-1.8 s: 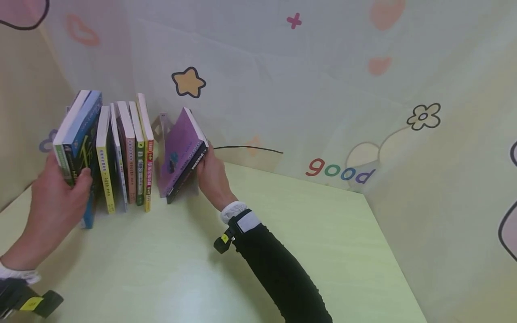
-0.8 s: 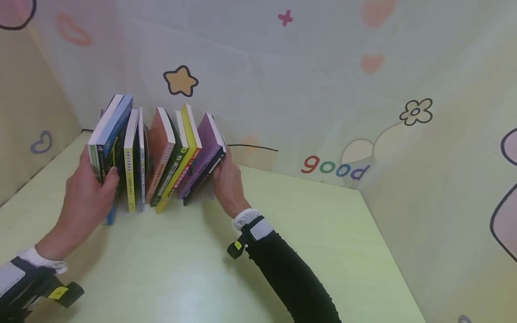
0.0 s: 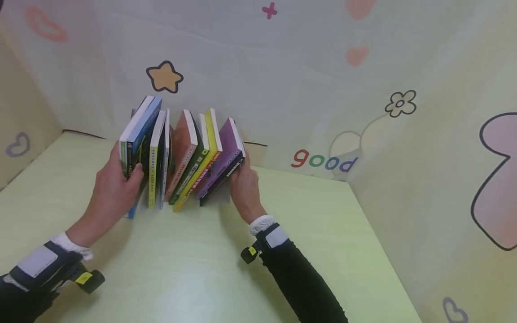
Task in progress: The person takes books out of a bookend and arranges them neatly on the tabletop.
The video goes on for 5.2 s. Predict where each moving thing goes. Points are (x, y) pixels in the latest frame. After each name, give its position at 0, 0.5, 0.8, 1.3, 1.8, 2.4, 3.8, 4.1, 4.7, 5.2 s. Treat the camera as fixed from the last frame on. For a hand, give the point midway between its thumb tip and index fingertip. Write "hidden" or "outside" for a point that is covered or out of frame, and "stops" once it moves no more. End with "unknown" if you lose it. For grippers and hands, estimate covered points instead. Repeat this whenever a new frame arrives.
metal bookend with row of books: (179, 164) (199, 166) (211, 167) (222, 167) (226, 167) stops
green and white book with lion cover: (130, 153) (154, 151) (168, 151) (181, 152) (186, 151) (183, 153) (183, 153) (183, 153) (181, 148) (178, 151)
small black book: (222, 178) (238, 181) (247, 183) (255, 184) stops
left hand: (149, 149) (172, 150) (184, 150) (197, 150) (199, 149) (199, 149) (205, 136) (202, 137) (195, 143) (187, 148)
right hand: (241, 154) (257, 159) (266, 162) (274, 164) (277, 166) (276, 169) stops

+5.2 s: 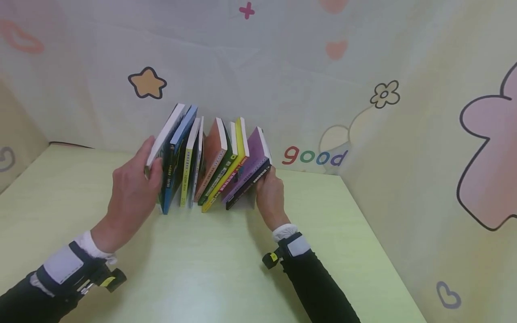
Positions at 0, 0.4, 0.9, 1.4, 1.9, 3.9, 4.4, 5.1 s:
green and white book with lion cover: (162, 154) (157, 159) (155, 165) (148, 174) (140, 181) hidden (176, 233) (206, 240)
left hand: (171, 150) (168, 159) (161, 175) (152, 189) (132, 200) unknown
right hand: (265, 168) (265, 169) (265, 168) (265, 170) (265, 169) (277, 185) (274, 192) (260, 203)

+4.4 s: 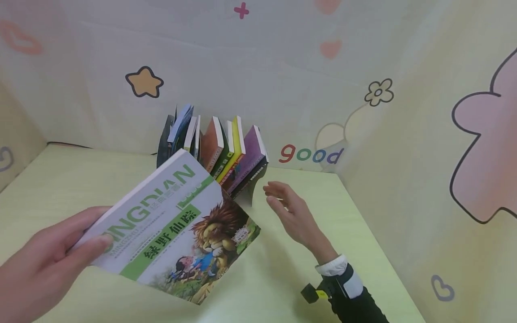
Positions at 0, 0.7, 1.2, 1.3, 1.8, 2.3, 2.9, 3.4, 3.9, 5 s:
green and white book with lion cover: (173, 230) (203, 236) (212, 237) (213, 238) (215, 239) (216, 245) (227, 245) (253, 239) (285, 233) (333, 230)
left hand: (138, 220) (174, 208) (186, 201) (188, 199) (193, 197) (193, 199) (180, 191) (160, 164) (168, 142) (175, 141)
right hand: (269, 189) (256, 200) (247, 205) (244, 208) (239, 213) (237, 217) (250, 217) (275, 212) (307, 207) (350, 209)

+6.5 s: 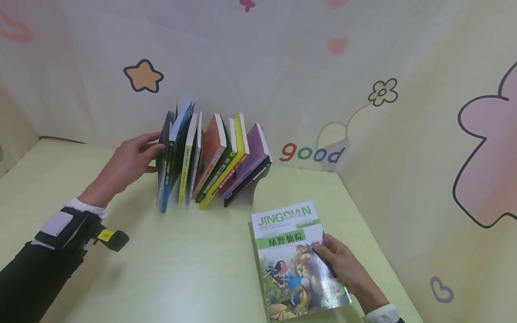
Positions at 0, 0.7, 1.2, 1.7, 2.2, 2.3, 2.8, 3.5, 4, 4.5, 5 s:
green and white book with lion cover: (299, 260) (296, 267) (295, 271) stops
right hand: (312, 235) (308, 245) (311, 254) (316, 258) (316, 259) (316, 260) (321, 241) (316, 180) (287, 160) (272, 157) (270, 159)

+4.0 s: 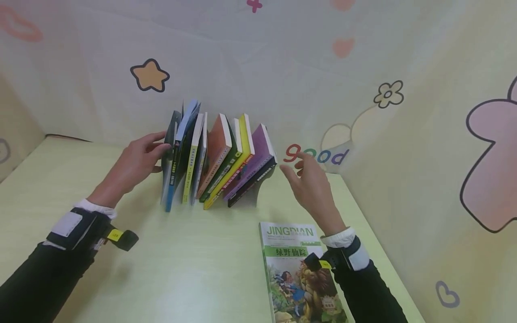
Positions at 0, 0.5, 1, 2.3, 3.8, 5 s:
small black book: (252, 182) (252, 182) (251, 182) (255, 179) (262, 198) (273, 206)
right hand: (291, 161) (277, 157) (275, 159) (271, 175) (280, 214) (301, 218)

